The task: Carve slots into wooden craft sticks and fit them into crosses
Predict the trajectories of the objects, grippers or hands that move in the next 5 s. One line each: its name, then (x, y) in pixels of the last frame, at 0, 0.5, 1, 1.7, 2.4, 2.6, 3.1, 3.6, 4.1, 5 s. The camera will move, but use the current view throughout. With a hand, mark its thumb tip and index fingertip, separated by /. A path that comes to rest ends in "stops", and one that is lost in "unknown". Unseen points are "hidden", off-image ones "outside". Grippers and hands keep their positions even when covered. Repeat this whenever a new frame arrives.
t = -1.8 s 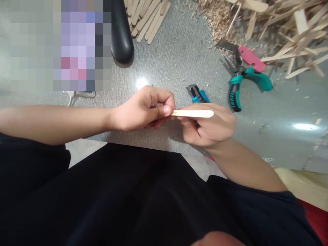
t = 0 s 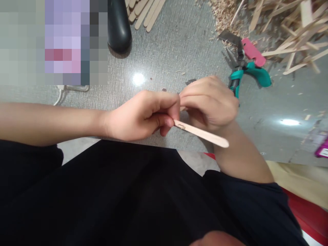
slotted wooden craft stick: (197, 132) (186, 88) (183, 89) (181, 83) (193, 89) (192, 91) (192, 97) (194, 98) (194, 96) (190, 87)
slotted wooden craft stick: hidden (214, 94) (199, 100) (187, 109) hidden hidden hidden hidden hidden (176, 99)
left hand: (175, 126)/(167, 125) (176, 101)/(164, 107) (172, 101)/(164, 107) (171, 95)/(164, 101) (181, 104)/(168, 105) (185, 111)/(168, 109) (177, 115)/(166, 114) (187, 114)/(168, 112) (183, 113)/(166, 112) (202, 110)/(170, 114)
right hand: (181, 108)/(176, 110) (174, 105)/(191, 99) (184, 92)/(180, 91) (176, 99)/(174, 101) (186, 99)/(176, 104) (185, 101)/(174, 104) (177, 106)/(172, 109) (179, 106)/(172, 109) (179, 104)/(174, 108) (182, 99)/(182, 110)

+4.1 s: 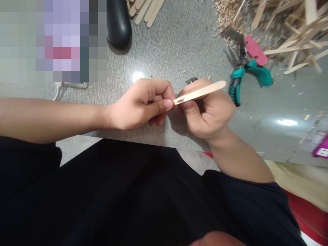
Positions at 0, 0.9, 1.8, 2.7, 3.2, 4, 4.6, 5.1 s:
slotted wooden craft stick: (196, 94) (192, 84) (193, 89) (189, 58) (189, 59) (187, 67) (186, 72) (196, 77)
slotted wooden craft stick: hidden (177, 97) (166, 94) (186, 82) (183, 80) (177, 77) (175, 81) (168, 89)
left hand: (184, 112)/(167, 110) (204, 108)/(171, 112) (201, 114)/(170, 118) (204, 86)/(165, 103) (190, 78)/(163, 88) (194, 87)/(161, 92) (196, 93)/(162, 97) (202, 97)/(165, 100)
right hand: (180, 102)/(175, 106) (184, 97)/(183, 109) (181, 100)/(180, 111) (201, 83)/(198, 96) unknown

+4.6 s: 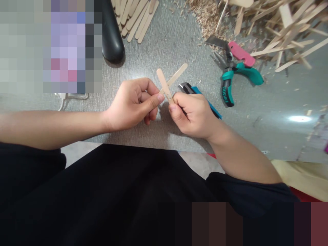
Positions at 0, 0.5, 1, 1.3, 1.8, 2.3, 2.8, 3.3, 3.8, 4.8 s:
slotted wooden craft stick: (173, 80) (181, 84) (176, 81) (172, 81) (170, 78) (174, 78) (167, 66) (171, 76) (169, 59) (167, 59)
slotted wooden craft stick: (166, 87) (159, 95) (167, 86) (159, 91) (162, 85) (165, 83) (178, 76) (174, 93) stops
blue utility knife: (202, 100) (202, 100) (202, 100) (202, 100) (202, 100) (202, 100) (199, 96) (197, 94) (194, 93) (186, 88)
left hand: (183, 97)/(155, 102) (185, 101)/(158, 105) (184, 98)/(157, 103) (180, 97)/(156, 103) (178, 95)/(154, 103) (181, 95)/(156, 101) (174, 84)/(151, 92) (160, 90)/(150, 86) (172, 74)/(151, 84) (161, 74)/(154, 86)
right hand: (165, 107)/(182, 116) (161, 104)/(169, 119) (176, 91)/(168, 105) (165, 94)/(164, 111) (165, 93)/(165, 110) (169, 89)/(164, 105) (182, 85)/(176, 102) (175, 100)/(187, 88) unknown

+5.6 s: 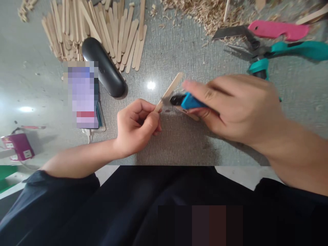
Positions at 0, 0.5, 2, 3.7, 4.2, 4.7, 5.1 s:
slotted wooden craft stick: (168, 94) (165, 92) (184, 113) (182, 117) (169, 97) (168, 94) (164, 93)
blue utility knife: (197, 103) (195, 108) (262, 91) (256, 105) (219, 83) (213, 82) (222, 86)
left hand: (158, 112)/(158, 121) (159, 108)/(158, 116) (169, 121)/(174, 116) (157, 116)/(164, 111) (164, 114)/(164, 120) (166, 113)/(158, 116) (167, 111)/(154, 120)
right hand: (191, 106)/(182, 81) (184, 113)/(176, 93) (192, 107)/(194, 107) (194, 107)/(201, 112) (188, 94)/(201, 71) (194, 87)/(206, 76) (184, 113)/(189, 118)

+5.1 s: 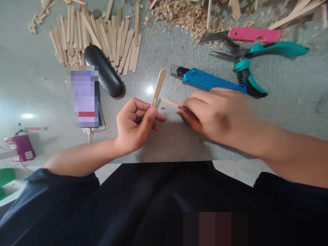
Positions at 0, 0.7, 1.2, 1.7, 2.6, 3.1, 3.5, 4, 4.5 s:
slotted wooden craft stick: (158, 90) (167, 95) (169, 96) (182, 108) (179, 105) (178, 107) (174, 103) (177, 107) (159, 107)
slotted wooden craft stick: (176, 106) (173, 115) (175, 115) (172, 117) (167, 116) (164, 118) (164, 118) (163, 124) (172, 113)
left hand: (161, 106)/(150, 115) (164, 110)/(156, 118) (164, 113)/(157, 116) (167, 126)/(164, 124) (171, 125)/(172, 123) (172, 127)/(173, 127) (180, 130)/(166, 124) (180, 132)/(165, 125) (168, 122)/(152, 125)
right hand: (178, 110)/(184, 115) (173, 124)/(183, 125) (171, 125)/(185, 124) (173, 120)/(177, 121) (170, 124)/(175, 121) (167, 128)/(172, 123) (173, 115)/(174, 114) (174, 119)/(169, 115) (177, 107)/(181, 115)

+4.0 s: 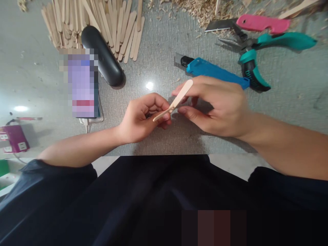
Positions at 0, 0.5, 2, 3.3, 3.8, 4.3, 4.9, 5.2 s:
slotted wooden craft stick: (179, 97) (161, 96) (177, 96) (179, 95) (165, 84) (163, 90) (170, 92) (166, 102)
slotted wooden craft stick: (165, 113) (175, 101) (161, 103) (185, 80) (182, 93) (176, 98) (177, 101) (205, 57)
left hand: (182, 122)/(166, 116) (170, 110)/(152, 116) (169, 114)/(174, 112) (168, 108)/(167, 113) (164, 100)/(153, 107) (170, 106)/(157, 110) (173, 115)/(158, 118) (172, 120)/(160, 122)
right hand: (175, 110)/(171, 106) (180, 97)/(183, 106) (178, 109)/(171, 112) (203, 86)/(195, 99) (198, 86)/(202, 95) (182, 91)/(185, 100) (182, 95)/(188, 102) (225, 60)/(213, 76)

